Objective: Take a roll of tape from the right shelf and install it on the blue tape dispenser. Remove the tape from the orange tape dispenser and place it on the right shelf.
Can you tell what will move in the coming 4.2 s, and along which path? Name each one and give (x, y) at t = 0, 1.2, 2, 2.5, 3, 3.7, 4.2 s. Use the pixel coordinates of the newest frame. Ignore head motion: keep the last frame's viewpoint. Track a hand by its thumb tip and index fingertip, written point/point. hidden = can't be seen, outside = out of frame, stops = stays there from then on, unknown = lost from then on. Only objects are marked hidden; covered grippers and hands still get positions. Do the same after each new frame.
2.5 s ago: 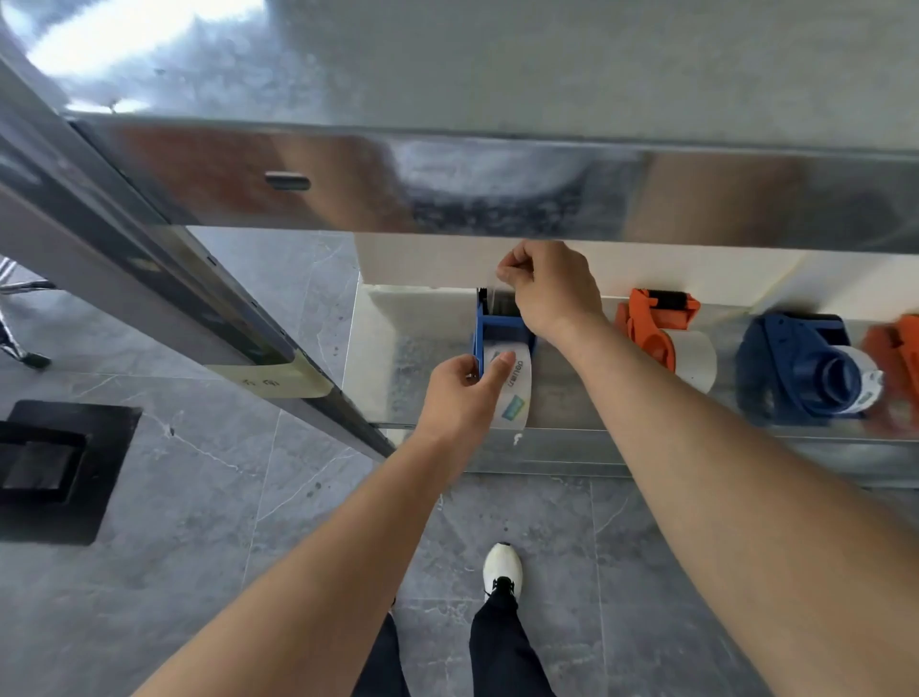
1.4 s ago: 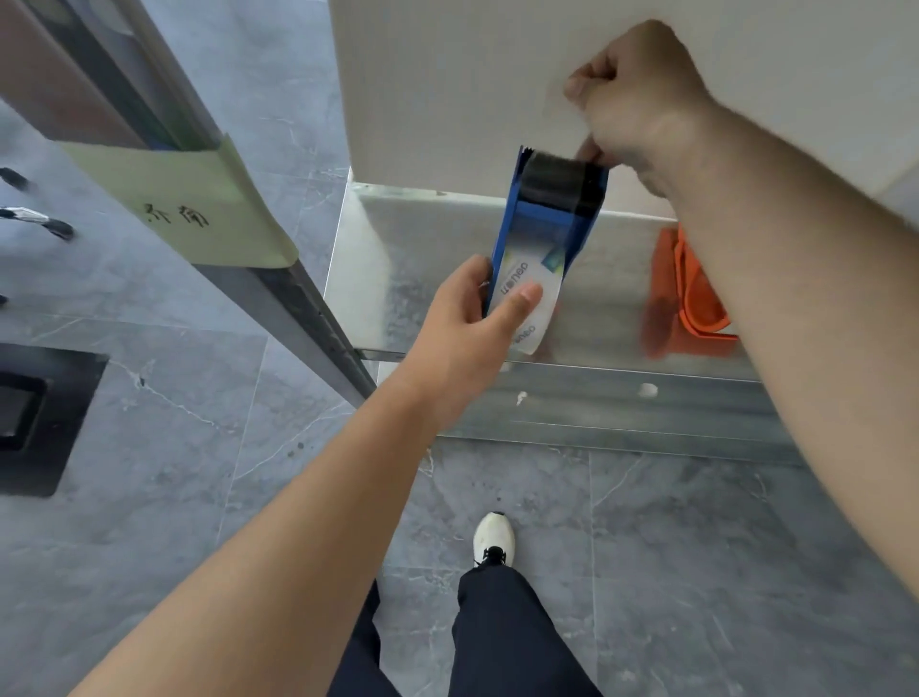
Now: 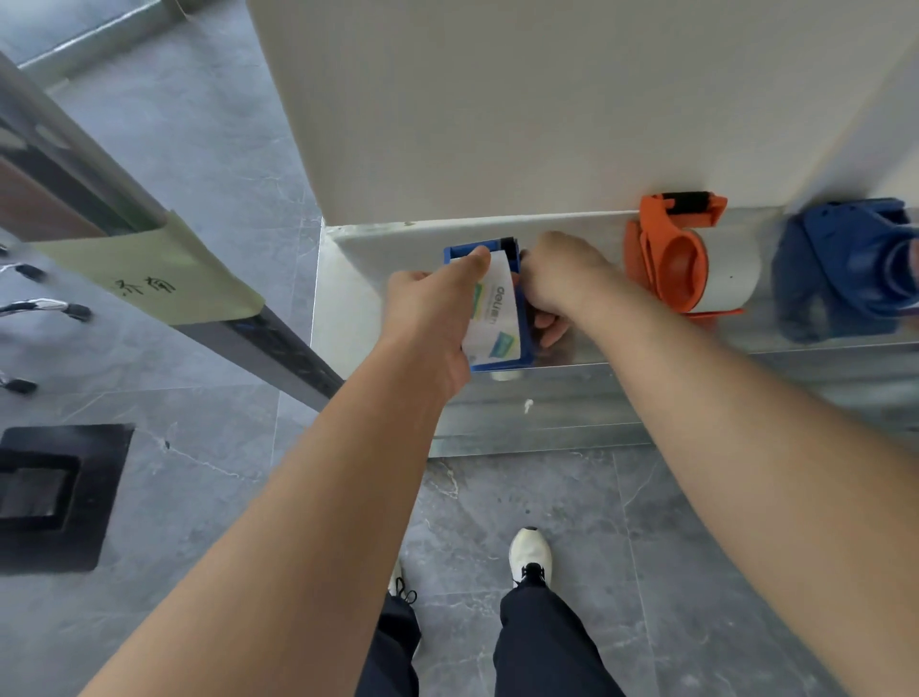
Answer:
left hand: (490, 257)/(486, 270) (474, 160)/(465, 196) (547, 194)/(573, 209) (832, 190)/(792, 209) (821, 191)/(757, 206) (777, 250)/(702, 218) (773, 257)/(712, 227)
right hand: (528, 285)/(527, 306) (608, 166)/(559, 191) (820, 129)/(693, 158) outside/(877, 161) outside/(908, 192) (846, 212)/(808, 239) (775, 268)/(750, 257)

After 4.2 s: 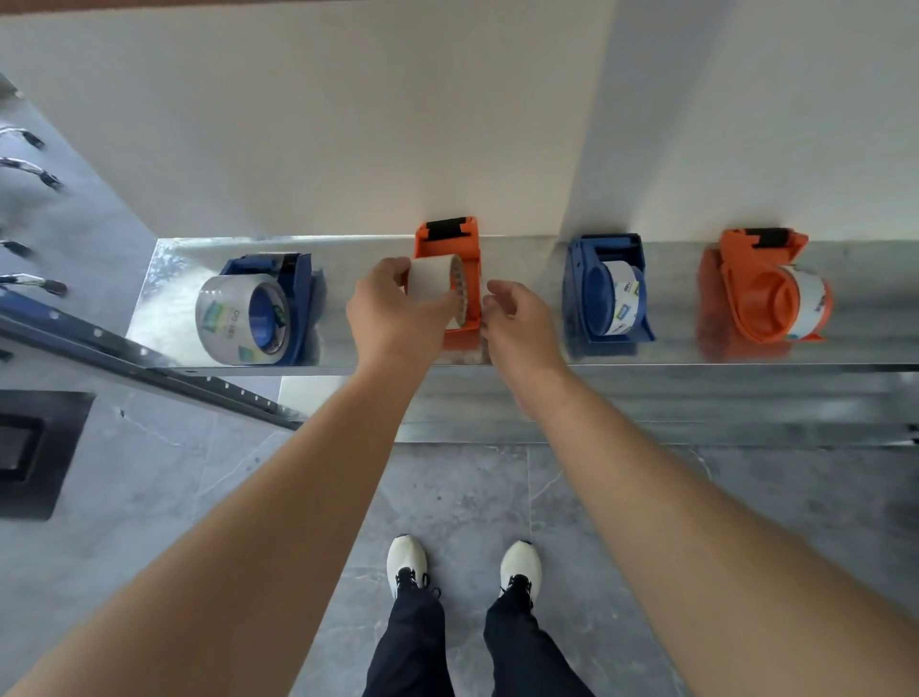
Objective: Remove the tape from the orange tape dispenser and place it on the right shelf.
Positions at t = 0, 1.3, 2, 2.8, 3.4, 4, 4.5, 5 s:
white tape roll: (438, 290) (436, 319) (433, 323) (435, 323) (430, 322) (450, 268) (797, 309) outside
left hand: (456, 285)/(420, 256) (416, 318)/(410, 321) (405, 324)/(403, 325) (406, 323)/(406, 329) (370, 308)/(403, 312) (369, 248)/(412, 258) (661, 235)/(735, 249) outside
right hand: (488, 293)/(475, 282) (465, 309)/(477, 286) (460, 313)/(469, 288) (493, 285)/(493, 264) (450, 301)/(440, 292) (498, 258)/(486, 264) outside outside

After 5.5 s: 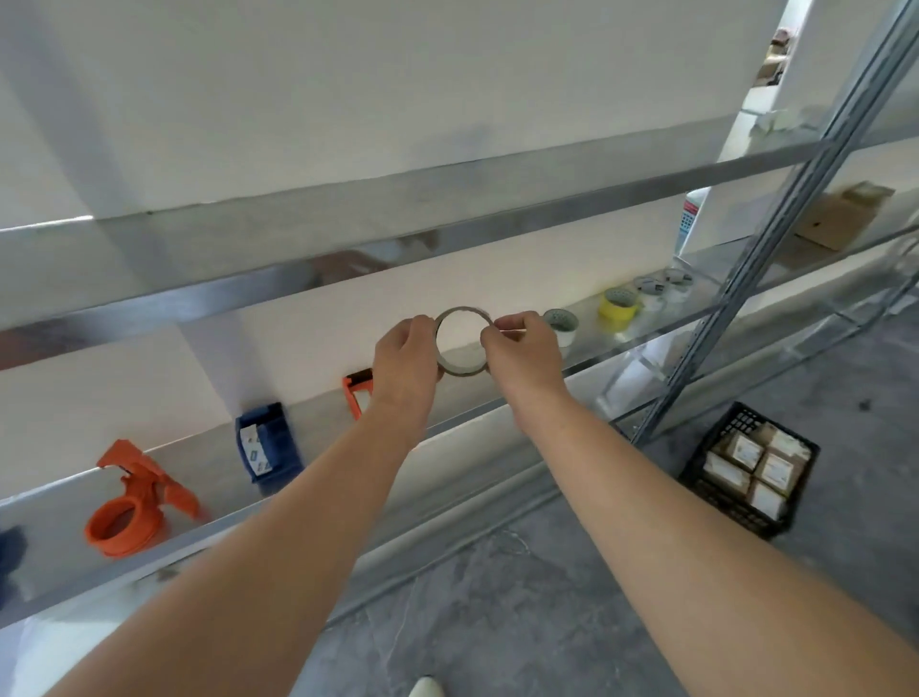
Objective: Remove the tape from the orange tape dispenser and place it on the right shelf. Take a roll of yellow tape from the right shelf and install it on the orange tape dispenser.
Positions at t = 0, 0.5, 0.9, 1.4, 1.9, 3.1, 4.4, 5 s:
white tape roll: (464, 341) (538, 315) (573, 302) (593, 299) (594, 303) (592, 312) stops
yellow tape roll: (619, 305) (619, 305) (619, 305) (619, 305) (619, 305) (619, 305) (615, 310) (622, 279)
left hand: (430, 328)/(442, 330) (515, 296)/(524, 297) (562, 286)/(573, 286) (579, 280)/(588, 288) (587, 270)/(594, 285) (590, 277)/(597, 291) (621, 279)/(626, 292) (637, 257)/(632, 272)
right hand: (490, 333)/(494, 325) (560, 298)/(566, 297) (603, 289)/(604, 285) (623, 283)/(620, 280) (618, 289)/(611, 289) (621, 301)/(632, 300) (644, 283)/(635, 289) (654, 257)/(648, 276)

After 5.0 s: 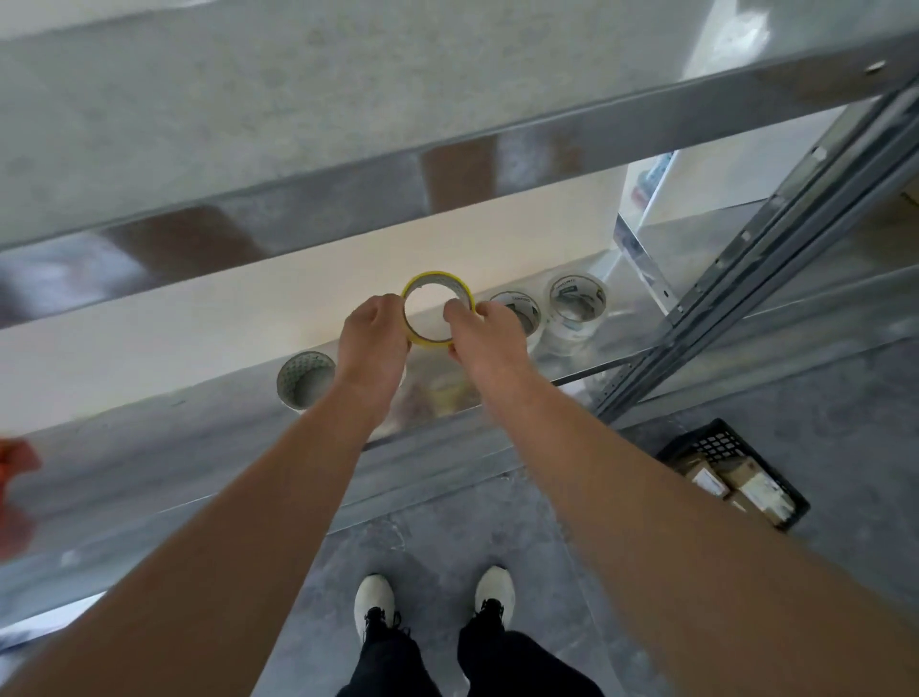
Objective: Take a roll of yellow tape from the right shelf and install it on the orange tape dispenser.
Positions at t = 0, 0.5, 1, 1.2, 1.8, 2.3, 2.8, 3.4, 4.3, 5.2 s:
yellow tape roll: (437, 309) (372, 339) (217, 428) (108, 470) outside hidden hidden outside hidden outside
left hand: (396, 304)/(415, 319) (310, 340)/(341, 347) (100, 452)/(147, 447) outside/(15, 484) outside unknown
right hand: (445, 303)/(450, 328) (374, 335)/(396, 347) (186, 454)/(250, 385) (72, 498)/(114, 445) outside unknown

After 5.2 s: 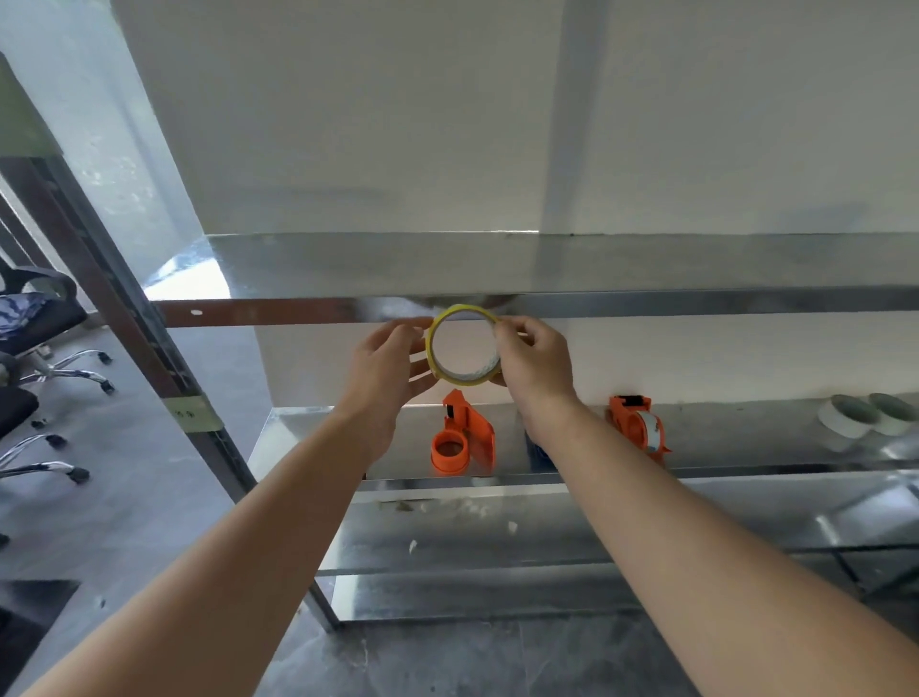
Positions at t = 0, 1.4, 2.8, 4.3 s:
yellow tape roll: (465, 345) (463, 346) (456, 353) (445, 399)
left hand: (413, 338)/(436, 328) (442, 341)/(435, 326) (442, 352)/(429, 331) (435, 390)/(433, 376)
right hand: (502, 319)/(491, 325) (485, 330)/(480, 300) (471, 325)/(470, 306) (440, 368)/(448, 366)

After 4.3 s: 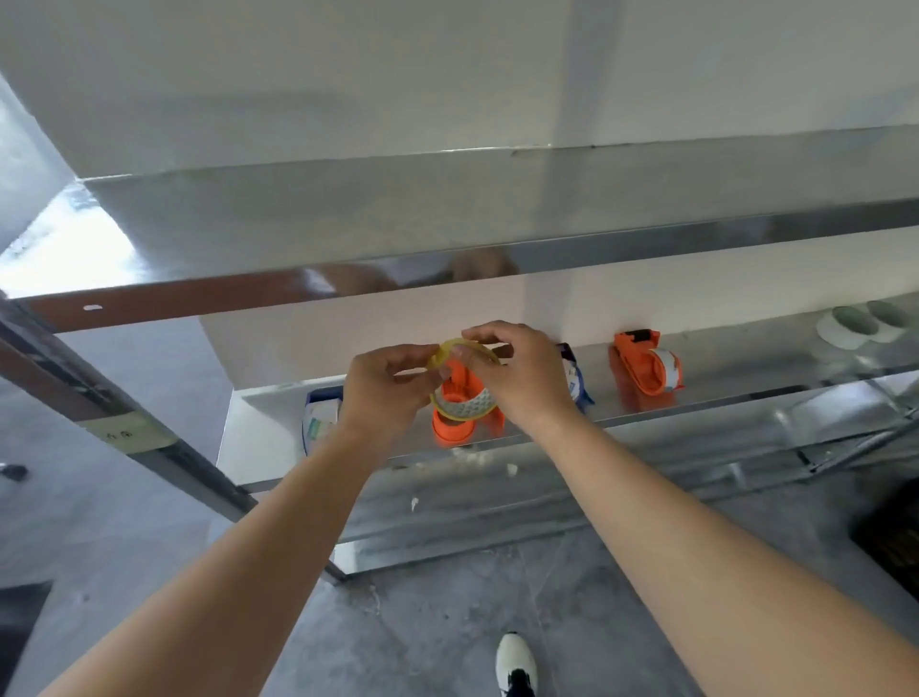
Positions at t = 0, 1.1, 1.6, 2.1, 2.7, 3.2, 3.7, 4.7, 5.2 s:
yellow tape roll: (464, 379) (452, 405) (453, 408) stops
left hand: (449, 369)/(445, 353) (438, 396)/(436, 394) (435, 399)/(434, 399) (434, 409)/(430, 406) (433, 413)/(430, 408) (432, 411)/(428, 409) (434, 391)/(437, 410) (454, 381)/(464, 392) (457, 393)/(465, 401)
right hand: (454, 342)/(461, 336) (449, 366)/(453, 370) (468, 387)/(459, 375) (469, 403)/(459, 400) (480, 384)/(475, 364) (470, 398)/(470, 380) (486, 396)/(481, 380) (455, 375)/(453, 377) (446, 379)/(449, 380)

